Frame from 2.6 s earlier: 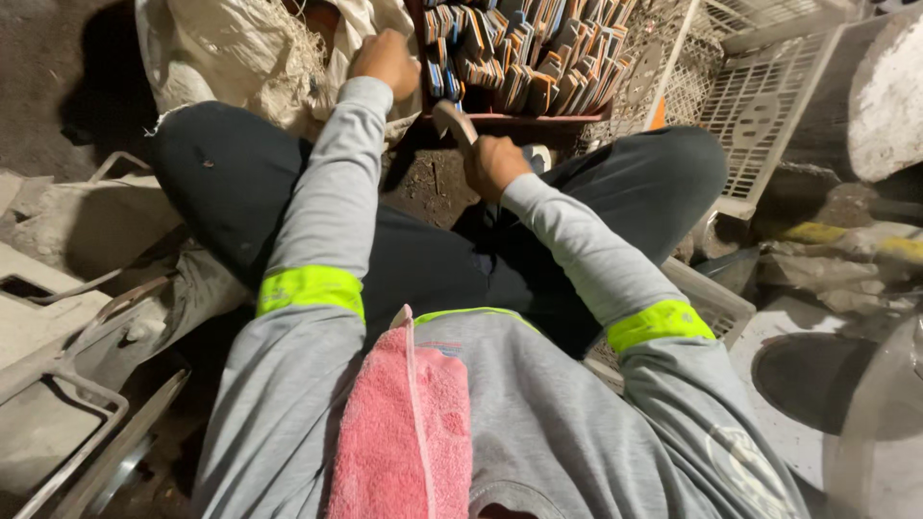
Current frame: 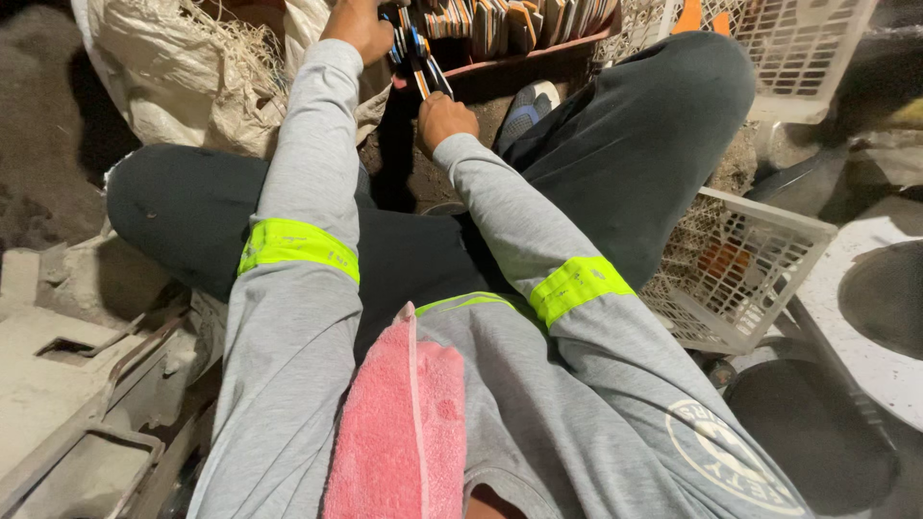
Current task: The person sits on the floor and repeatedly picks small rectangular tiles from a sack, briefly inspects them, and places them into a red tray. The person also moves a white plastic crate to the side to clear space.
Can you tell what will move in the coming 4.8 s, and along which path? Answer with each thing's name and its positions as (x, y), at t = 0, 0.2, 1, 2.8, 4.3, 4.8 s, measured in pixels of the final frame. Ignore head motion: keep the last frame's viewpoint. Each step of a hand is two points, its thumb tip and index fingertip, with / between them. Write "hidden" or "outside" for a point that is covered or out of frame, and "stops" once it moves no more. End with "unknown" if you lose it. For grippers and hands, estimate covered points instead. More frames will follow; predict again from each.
bunch of gray curved tiles: hidden hidden hidden (699, 58) outside outside
right hand: (428, 102)/(435, 103) (428, 103)/(435, 102) (402, 76)/(421, 59) (713, 6)/(718, 13) outside outside

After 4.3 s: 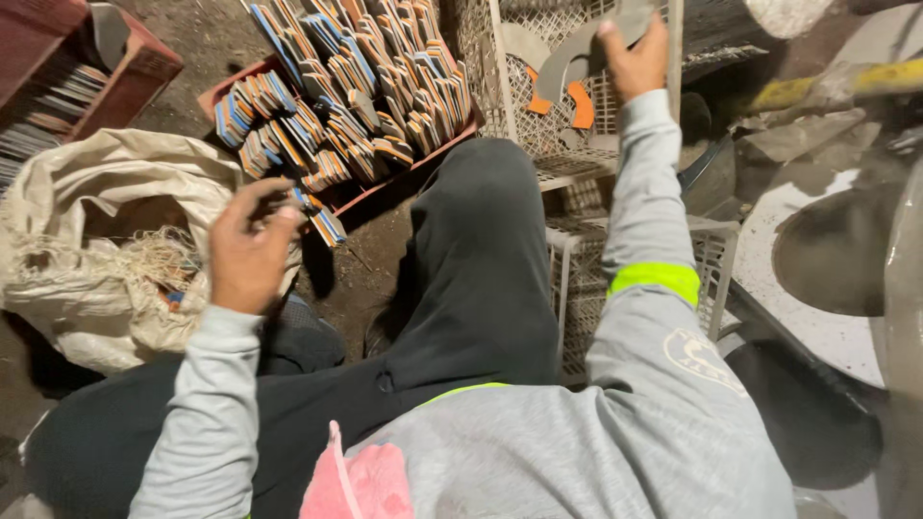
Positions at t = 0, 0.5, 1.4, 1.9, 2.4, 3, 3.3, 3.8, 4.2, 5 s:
bunch of gray curved tiles: (580, 50) (352, 136) (208, 174) (246, 153) (197, 215) (184, 187) (175, 190) (180, 183) (216, 120) (218, 129)
orange curved tile: hidden hidden hidden hidden hidden hidden hidden hidden (117, 183) (222, 145)
left hand: (293, 207)/(289, 181) (323, 190)/(318, 172) (245, 189)/(231, 176) (221, 176)/(188, 145) (165, 191)/(164, 160) (161, 261)/(134, 269) (161, 245)/(147, 242) (140, 242)/(126, 229) (88, 223)/(67, 208) (9, 258)/outside
right hand: (599, 20)/(611, 8) (376, 96)/(381, 79) (294, 247)/(249, 208) (297, 181)/(308, 179) (266, 243)/(216, 201) (257, 221)/(194, 178) (251, 224)/(192, 186) (256, 214)/(194, 176) (271, 139)/(244, 110) (254, 169)/(251, 137)

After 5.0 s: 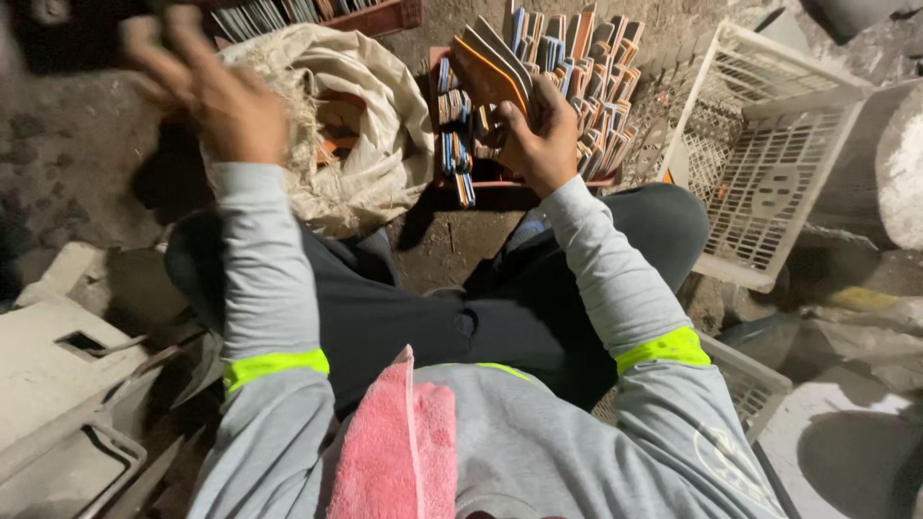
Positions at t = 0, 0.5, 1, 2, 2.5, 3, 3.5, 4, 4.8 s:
bunch of gray curved tiles: (505, 65) (472, 92) (466, 99) (438, 116) (439, 114) (427, 92) (482, 72) (486, 134) (443, 219)
orange curved tile: (487, 79) (456, 111) (477, 139) (435, 118) (434, 118) (449, 90) (464, 58) hidden hidden
left hand: (275, 71)/(222, 34) (437, 105)/(430, 89) (406, 79)/(420, 81) (420, 80)/(426, 57) (410, 74)/(418, 47) (409, 62)/(419, 31) (471, 118)/(466, 116) (464, 153)/(463, 125) (441, 190)/(460, 154)
right hand: (497, 108)/(506, 86) (488, 119)/(485, 120) (495, 112)/(504, 108) (456, 149)/(447, 101) (454, 172)/(452, 110) (457, 183)/(442, 113) (471, 154)/(508, 85) (523, 131)/(594, 63) (470, 239)/(477, 219)

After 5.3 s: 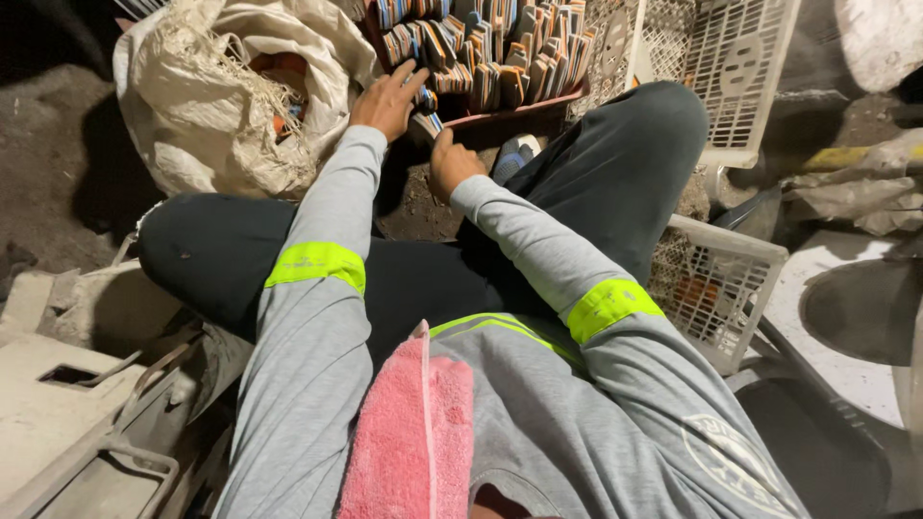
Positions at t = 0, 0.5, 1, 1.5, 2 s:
left hand: (409, 104)/(431, 62) (401, 98)/(425, 65) (411, 92)/(425, 60) (393, 121)/(415, 53) (421, 93)/(417, 105)
right hand: (441, 164)/(449, 145) (431, 147)/(437, 133) (435, 155)/(441, 135) (432, 146)/(450, 103) (414, 117)/(443, 78)

